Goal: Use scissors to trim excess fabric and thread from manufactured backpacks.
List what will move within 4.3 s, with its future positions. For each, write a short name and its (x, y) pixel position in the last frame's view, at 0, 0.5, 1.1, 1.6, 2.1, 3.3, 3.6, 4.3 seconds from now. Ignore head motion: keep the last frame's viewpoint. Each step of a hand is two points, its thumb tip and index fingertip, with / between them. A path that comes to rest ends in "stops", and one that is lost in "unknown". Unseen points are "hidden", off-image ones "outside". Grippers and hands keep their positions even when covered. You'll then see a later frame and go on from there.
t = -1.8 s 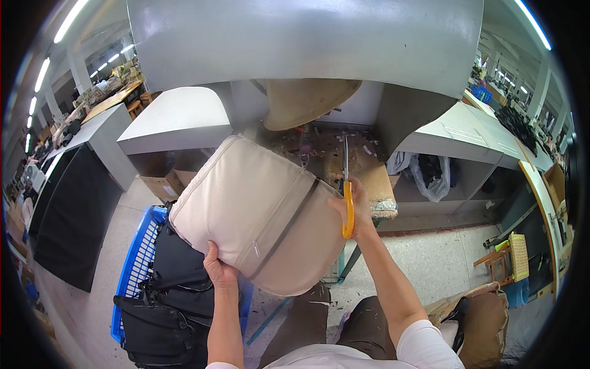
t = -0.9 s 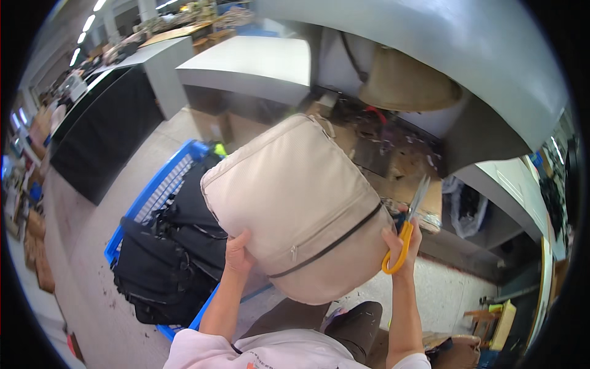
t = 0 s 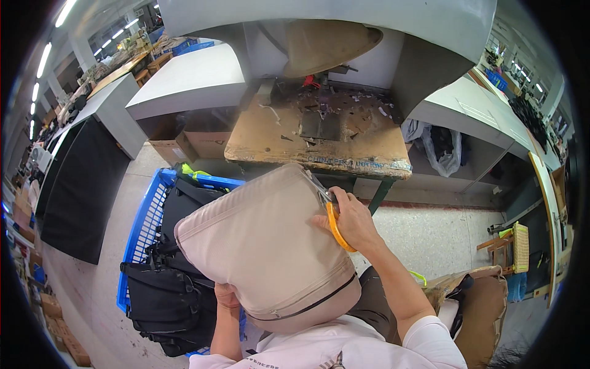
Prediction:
scissors with orange and blue handles: (330, 205) (336, 201) (342, 212) (357, 249) (351, 248) (350, 248) (367, 224) (339, 200)
beige backpack with black zipper: (269, 247) (269, 248) (286, 247) (302, 269) (299, 270) (301, 267) (297, 248) (283, 211)
left hand: (232, 289)/(231, 262) (235, 292)/(233, 262) (290, 216)/(284, 183) (302, 241)/(304, 229) (300, 242)/(302, 228) (311, 245)/(310, 234) (296, 211)/(297, 202) (287, 145)/(286, 145)
right hand: (312, 222)/(335, 193) (316, 212)/(330, 192) (326, 235)/(315, 200) (344, 276)/(355, 229) (340, 276)/(350, 233) (341, 270)/(352, 235) (346, 252)/(360, 210) (324, 220)/(327, 200)

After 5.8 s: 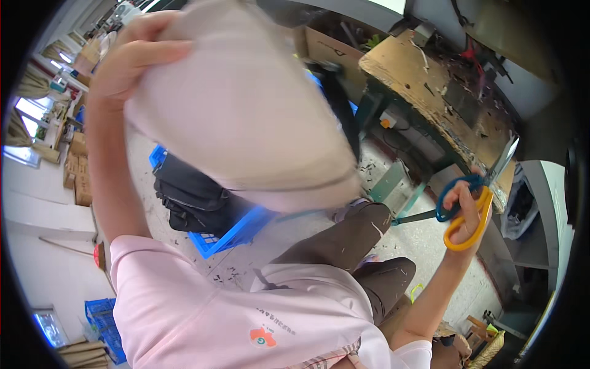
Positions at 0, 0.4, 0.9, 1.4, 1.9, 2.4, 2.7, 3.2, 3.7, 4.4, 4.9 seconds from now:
scissors with orange and blue handles: (479, 196) (458, 243) (462, 309) outside (364, 360) outside outside outside outside (418, 331) (401, 341)
beige backpack with black zipper: (244, 111) (138, 95) (176, 146) hidden hidden hidden hidden hidden hidden hidden hidden
beige backpack with black back and straps: hidden hidden hidden (389, 345) (390, 345) (410, 368) outside outside (468, 332) (400, 266) (390, 244)
left hand: (187, 49)/(204, 37) (83, 75)/(78, 68) (174, 190)/(171, 181) (345, 240)/(346, 235) outside (407, 351)/(423, 360) (407, 353)/(418, 360) (438, 349)/(441, 356) (524, 322)/(522, 322) (453, 205)/(457, 192) (445, 190)/(450, 177)
right hand: (465, 186)/(471, 169) (445, 238)/(455, 225) (455, 305)/(467, 298) outside (371, 354)/(366, 361) outside outside outside unknown

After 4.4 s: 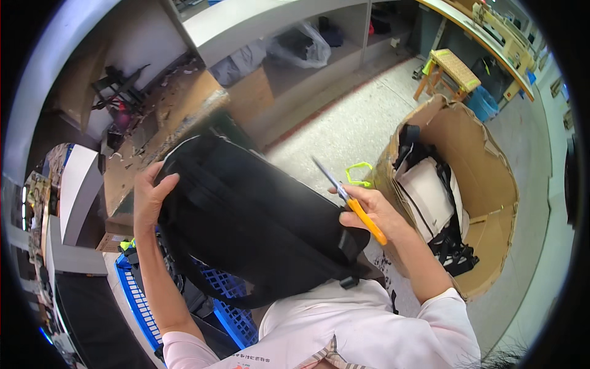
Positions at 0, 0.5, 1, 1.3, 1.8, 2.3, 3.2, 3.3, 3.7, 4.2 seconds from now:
scissors with orange and blue handles: (352, 203) (377, 217) (337, 199) (316, 193) (299, 196) (288, 204) (268, 184) (266, 183) (279, 178) (288, 176)
beige backpack with black back and straps: (258, 226) (258, 223) (256, 222) (251, 221) (245, 228) (244, 232) (250, 230) (250, 230) (256, 230) (259, 233)
left hand: (178, 179)/(180, 167) (171, 183)/(177, 167) (163, 196)/(170, 178) (158, 209)/(165, 185) (153, 226)/(162, 201) (150, 238)/(157, 209) (166, 236)/(173, 206) (169, 235)/(176, 206) (177, 234)/(181, 204) (186, 238)/(189, 206)
right hand: (340, 220)/(333, 193) (366, 237)/(368, 204) (326, 226)/(328, 178) (306, 223)/(308, 175) (289, 227)/(291, 177) (279, 231)/(280, 190) (265, 213)/(256, 159) (264, 214)/(254, 161) (274, 198)/(270, 160) (284, 203)/(277, 163)

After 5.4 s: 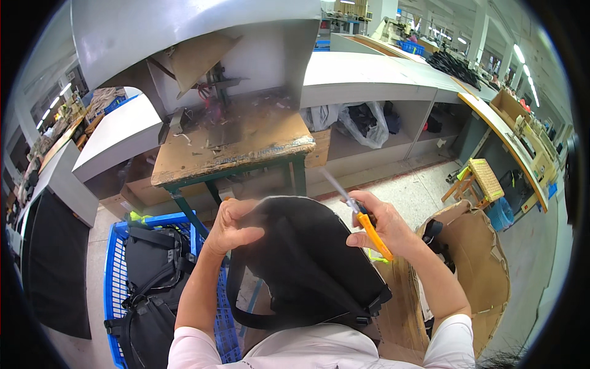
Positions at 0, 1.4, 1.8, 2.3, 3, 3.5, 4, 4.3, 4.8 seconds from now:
scissors with orange and blue handles: (360, 215) (254, 177) (260, 191) (286, 218) (374, 209) (331, 202) (327, 199) stops
beige backpack with black back and straps: (306, 261) (204, 193) (205, 197) (217, 219) (234, 213) (264, 249) stops
left hand: (260, 233)/(267, 215) (185, 136)/(186, 129) (192, 136)/(195, 129) (170, 222)/(175, 216) (182, 193)/(183, 200) (237, 220)/(240, 211) (245, 220)/(244, 213) (248, 221)/(246, 213) (252, 225)/(248, 217)
right hand: (344, 244)/(347, 204) (233, 189)/(245, 174) (238, 199)/(251, 186) (267, 237)/(265, 214) (366, 228)/(367, 198) (329, 229)/(325, 189) (326, 224)/(322, 190) (323, 222)/(320, 190) (322, 219)/(325, 192)

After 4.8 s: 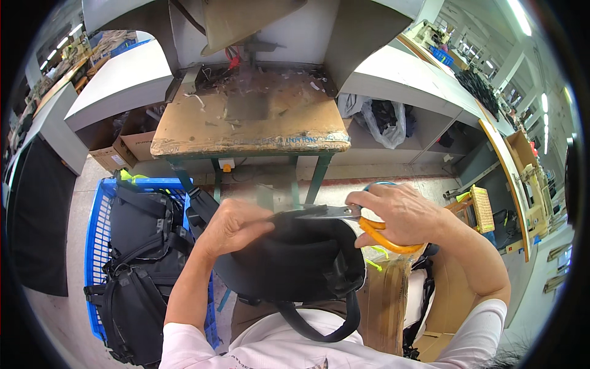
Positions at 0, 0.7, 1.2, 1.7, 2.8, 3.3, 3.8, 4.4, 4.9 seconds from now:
scissors with orange and blue handles: (361, 219) (350, 225) (352, 222) (344, 231) (281, 164) (266, 137) (270, 141) (335, 236) (349, 242)
beige backpack with black back and straps: (288, 258) (309, 265) (314, 260) (285, 252) (174, 193) (172, 137) (177, 132) (227, 226) (253, 262)
left hand: (273, 229)/(269, 217) (270, 230)/(265, 225) (280, 225)/(276, 219) (259, 220)/(252, 211) (108, 210)/(109, 199) (106, 121)/(109, 116) (118, 107)/(121, 102) (164, 199)/(166, 187) (183, 223)/(184, 210)
right hand: (356, 240)/(363, 209) (345, 244)/(353, 213) (350, 241)/(357, 216) (318, 241)/(325, 218) (251, 181)/(263, 155) (241, 140)/(255, 127) (246, 141)/(259, 130) (315, 241)/(327, 222) (338, 271)/(341, 226)

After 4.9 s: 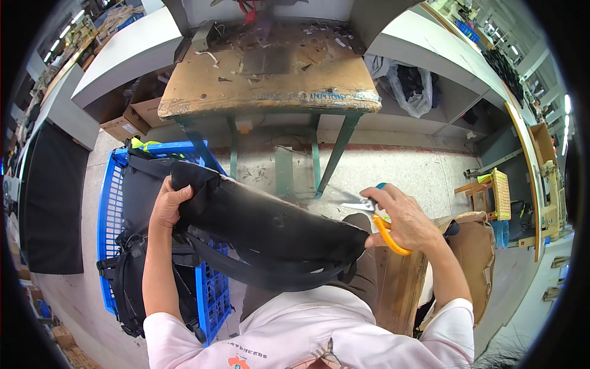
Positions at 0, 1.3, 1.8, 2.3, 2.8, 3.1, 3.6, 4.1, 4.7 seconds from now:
scissors with orange and blue handles: (376, 214) (341, 211) (340, 204) (322, 205) (312, 202) (306, 202) (293, 202) (301, 173) (281, 225)
beige backpack with black back and straps: (269, 231) (266, 228) (267, 231) (264, 230) (260, 230) (259, 230) (261, 231) (255, 228) (239, 229)
left hand: (193, 189)/(194, 174) (195, 188)/(196, 175) (199, 194)/(200, 180) (203, 195)/(203, 183) (204, 198)/(203, 186) (203, 198)/(203, 187) (205, 201)/(203, 194) (197, 203)/(197, 193) (282, 266)/(276, 246)
right hand: (362, 246)/(368, 195) (334, 239)/(341, 200) (327, 236)/(329, 194) (312, 236)/(320, 196) (303, 233)/(312, 192) (295, 230)/(307, 191) (282, 231)/(298, 194) (290, 196)/(301, 168) (269, 236)/(270, 197)

